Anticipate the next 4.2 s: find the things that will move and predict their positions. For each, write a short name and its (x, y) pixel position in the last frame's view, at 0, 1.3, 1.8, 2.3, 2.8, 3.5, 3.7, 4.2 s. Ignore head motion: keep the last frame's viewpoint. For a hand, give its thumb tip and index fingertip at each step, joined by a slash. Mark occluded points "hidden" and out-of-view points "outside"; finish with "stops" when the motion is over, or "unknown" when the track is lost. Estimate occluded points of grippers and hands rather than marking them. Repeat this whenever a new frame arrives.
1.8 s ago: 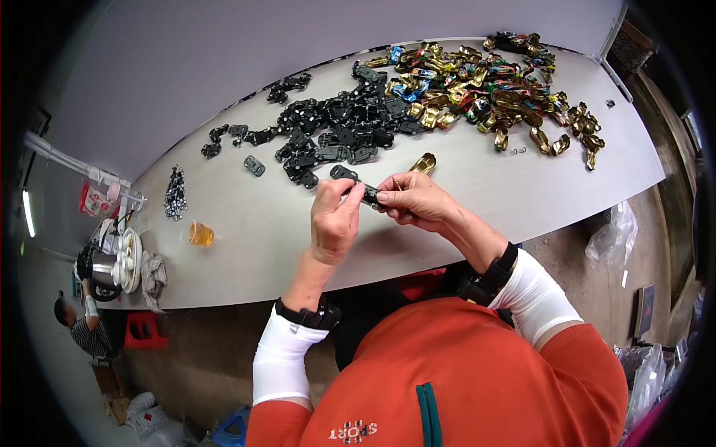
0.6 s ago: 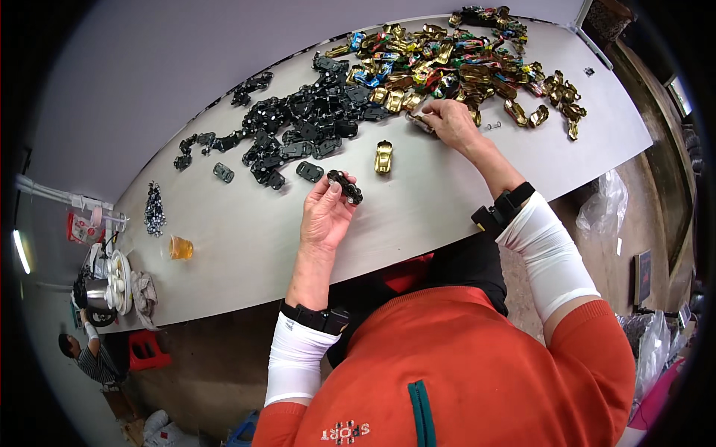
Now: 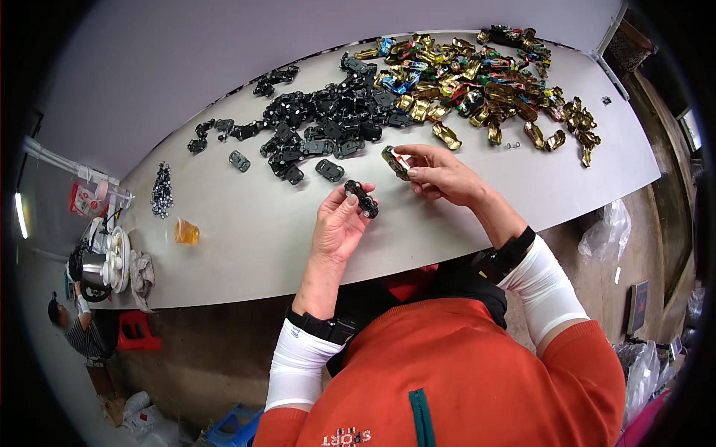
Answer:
black toy car chassis: (361, 199) (362, 211) (360, 209) (373, 213) (377, 217) (377, 219) (375, 218) (375, 231)
gold toy car shell: (396, 163) (395, 188) (387, 209) (382, 225) (381, 224) (375, 225) (371, 226) (363, 239)
small black-handled screwdriver: hidden (414, 167) (412, 201) (407, 219) (407, 219) (407, 220) (407, 220) hidden
left hand: (351, 197)/(356, 185) (354, 219)/(358, 194) (355, 216)/(350, 192) (378, 224)/(371, 199) (385, 228)/(376, 200) (377, 230)/(369, 201) (377, 228)/(369, 200) (381, 236)/(373, 212)
right hand: (407, 172)/(396, 152) (404, 172)/(395, 167) (392, 205)/(382, 177) (388, 221)/(371, 199) (395, 225)/(372, 202) (392, 224)/(374, 208) (391, 224)/(375, 208) (390, 233)/(376, 225)

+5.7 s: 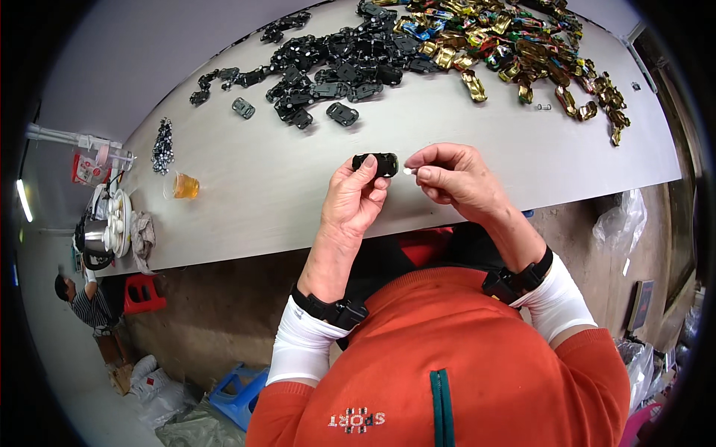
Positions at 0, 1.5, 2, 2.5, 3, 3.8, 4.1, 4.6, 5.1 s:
black toy car chassis: (375, 165) (369, 158) (389, 188) (396, 185) (419, 261) hidden hidden hidden hidden
gold toy car shell: (389, 164) (380, 160) (396, 182) (405, 179) (428, 260) hidden hidden hidden hidden
white and purple toy car shell with gold inside: (473, 86) (473, 86) (473, 86) (473, 86) (473, 86) (471, 91) (452, 114) (462, 115) (397, 165)
black toy car chassis: (342, 114) (342, 114) (342, 114) (342, 114) (342, 114) (342, 114) (334, 107) (349, 141) (361, 144)
small black-handled screwdriver: (416, 171) (413, 169) (431, 177) (433, 176) hidden hidden hidden hidden hidden
left hand: (369, 156)/(374, 157) (369, 146)/(372, 144) (393, 187)/(400, 178) (400, 182)/(408, 181) (422, 254)/(424, 255) (343, 136)/(331, 141) (349, 111)/(330, 110) (337, 129)/(342, 122) (342, 132)/(352, 119)
right hand: (422, 163)/(409, 159) (418, 170)/(404, 165) (415, 186)/(404, 186) (421, 183)/(411, 180) (530, 136)/(516, 140) (478, 91)/(486, 87) (468, 123)/(466, 112) (460, 121)/(471, 105) (393, 175)/(385, 163)

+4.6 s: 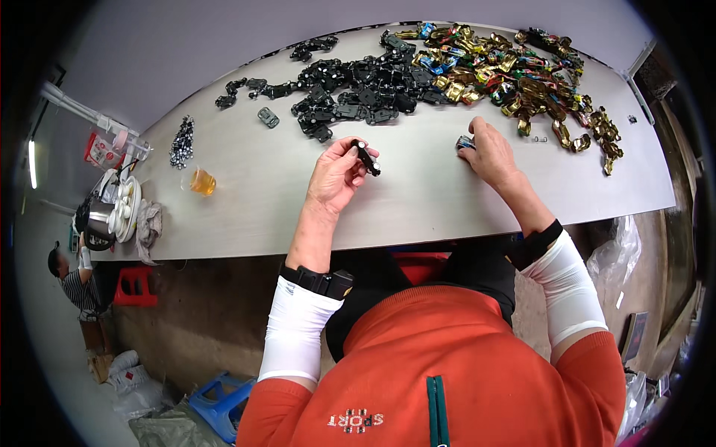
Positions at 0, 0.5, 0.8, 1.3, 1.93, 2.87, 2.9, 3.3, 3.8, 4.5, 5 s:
white and purple toy car shell with gold inside: (465, 144) (407, 179) (399, 182) (412, 164) (414, 168) (387, 174) (386, 174) (393, 177) (430, 150) (449, 156) (427, 166)
black toy car chassis: (366, 158) (377, 160) (370, 163) (373, 169) (387, 174) (385, 180) (383, 180) (389, 185) (380, 172) (392, 166) (394, 170)
small black-handled screwdriver: hidden hidden hidden (440, 165) (439, 174) (422, 185) (422, 185) (429, 172) hidden hidden (449, 167)
left hand: (354, 146)/(360, 141) (361, 149)/(370, 138) (367, 165)/(372, 141) (366, 172)/(375, 151) (382, 179)/(389, 159) (372, 180)/(388, 164) (370, 179)/(387, 162) (379, 184)/(387, 168) (366, 167)/(386, 162) (381, 166)/(395, 150) (386, 172)/(391, 151)
right hand: (464, 150)/(475, 136) (403, 188)/(396, 179) (392, 190)/(389, 181) (412, 167)/(413, 157) (407, 176)/(413, 163) (393, 198)/(402, 168) (393, 199)/(403, 168) (399, 178)/(404, 171) (433, 157)/(422, 139) (440, 153)/(453, 146) (423, 171)/(426, 155)

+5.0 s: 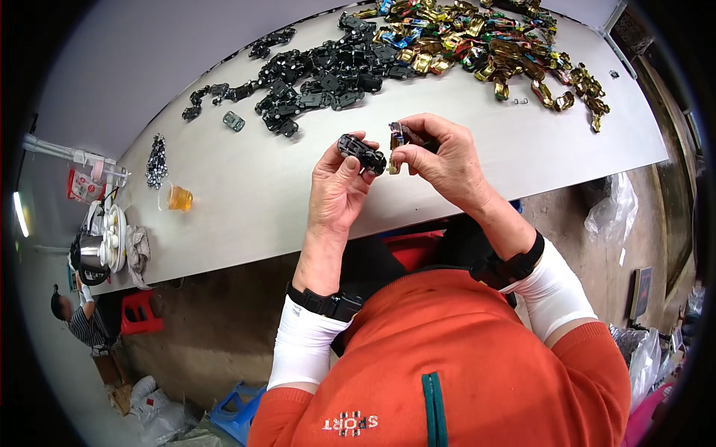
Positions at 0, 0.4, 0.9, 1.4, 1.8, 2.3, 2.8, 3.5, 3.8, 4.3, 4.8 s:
white and purple toy car shell with gold inside: (397, 145) (387, 153) (380, 160) (378, 168) (377, 170) (378, 184) (382, 184) (370, 165) (359, 171) (369, 174) (378, 181)
black toy car chassis: (361, 154) (371, 153) (370, 160) (371, 169) (372, 171) (370, 186) (375, 185) (370, 173) (359, 177) (358, 180) (364, 186)
small black-handled screwdriver: (423, 142) (416, 157) (410, 171) (409, 179) (408, 184) (407, 191) (415, 190) (414, 170) (395, 167) (391, 176) (400, 174)
left hand: (355, 158)/(359, 135) (371, 164)/(371, 141) (370, 175)/(370, 150) (375, 182)/(372, 156) (376, 181)/(375, 154) (359, 186)/(367, 154) (378, 188)/(374, 152) (366, 177)/(364, 162) (362, 172)/(363, 167) (354, 174)/(361, 168) (366, 179)/(369, 174)
right hand: (395, 151)/(396, 133) (389, 166)/(394, 140) (384, 178)/(379, 146) (388, 185)/(377, 153) (392, 189)/(370, 153) (385, 201)/(372, 163) (388, 198)/(377, 168) (390, 176)/(381, 160) (379, 175)/(374, 162) (397, 176)/(382, 178) (394, 181)/(395, 188)

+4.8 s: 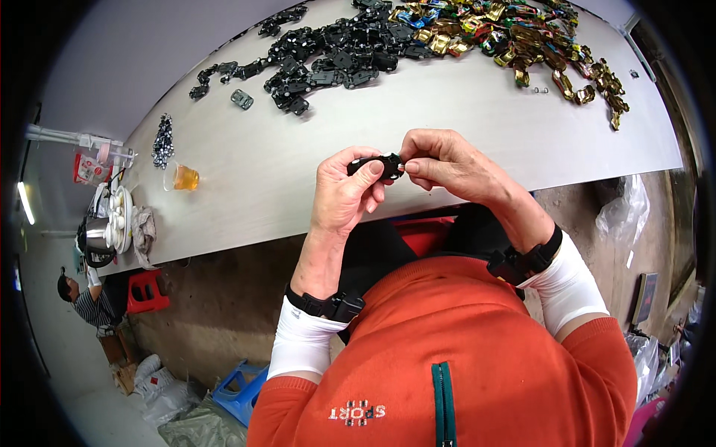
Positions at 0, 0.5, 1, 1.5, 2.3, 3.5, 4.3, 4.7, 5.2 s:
white and purple toy car shell with gold inside: (392, 163) (362, 155) (398, 177) (414, 186) hidden hidden hidden hidden hidden
black toy car chassis: (376, 168) (370, 166) (388, 181) (406, 194) hidden hidden hidden hidden hidden
green and red toy car shell with gold inside: (521, 76) (521, 76) (521, 76) (521, 76) (520, 81) (485, 122) (485, 122) (488, 124) (447, 140)
black toy car chassis: hidden hidden hidden hidden hidden (390, 133) (384, 150) (384, 156) (397, 144)
small black-handled screwdriver: (415, 156) (425, 154) (445, 158) (464, 161) hidden hidden hidden hidden (474, 155)
left hand: (378, 160)/(382, 155) (376, 152)/(380, 152) (394, 179)/(401, 179) (406, 201)/(422, 192) (371, 152)/(371, 137) (395, 146)/(389, 120) (364, 142)/(388, 121) (365, 145)/(388, 129) (386, 146)/(395, 124)
right hand: (408, 164)/(409, 171) (419, 157)/(409, 160) (414, 176)/(412, 181) (459, 131)/(448, 142) (519, 91)/(518, 86) (407, 142)/(410, 150) (502, 105)/(505, 101) (501, 119)/(487, 117) (443, 154)/(445, 139)

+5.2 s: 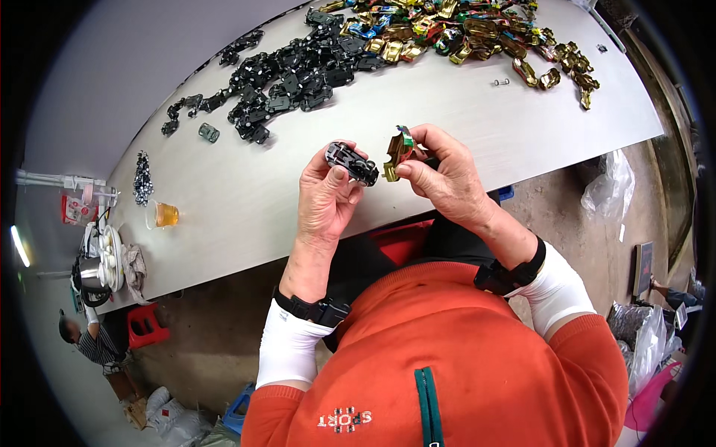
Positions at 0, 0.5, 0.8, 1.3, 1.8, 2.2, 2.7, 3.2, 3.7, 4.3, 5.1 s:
green and red toy car shell with gold inside: (399, 153) (391, 161) (382, 163) (361, 169) (357, 167) (362, 165) (359, 171) (360, 171) (360, 169) (383, 163) (375, 167)
black toy car chassis: (352, 163) (358, 166) (359, 171) (353, 170) (349, 168) (352, 170) (352, 171) (354, 170) (363, 179) (370, 167) (363, 175)
small black-handled screwdriver: (431, 163) (422, 166) (415, 173) (407, 174) (399, 177) (407, 179) (406, 186) (404, 184) (409, 172) (409, 166) (406, 167)
left hand: (340, 167)/(349, 143) (355, 172)/(355, 147) (359, 177)/(356, 151) (357, 178)/(349, 142) (355, 181)/(345, 142) (346, 177)/(344, 139) (352, 187)/(345, 144) (361, 187)/(349, 146) (369, 182)/(351, 141) (369, 168)/(361, 157) (361, 168)/(359, 165)
right hand: (398, 168)/(399, 151) (388, 178)/(395, 157) (382, 188)/(381, 144) (373, 184)/(354, 141) (374, 179)/(359, 138) (377, 175)/(358, 139) (375, 183)/(358, 149) (376, 183)/(355, 147) (376, 180)/(358, 141) (378, 178)/(376, 172) (382, 178)/(379, 171)

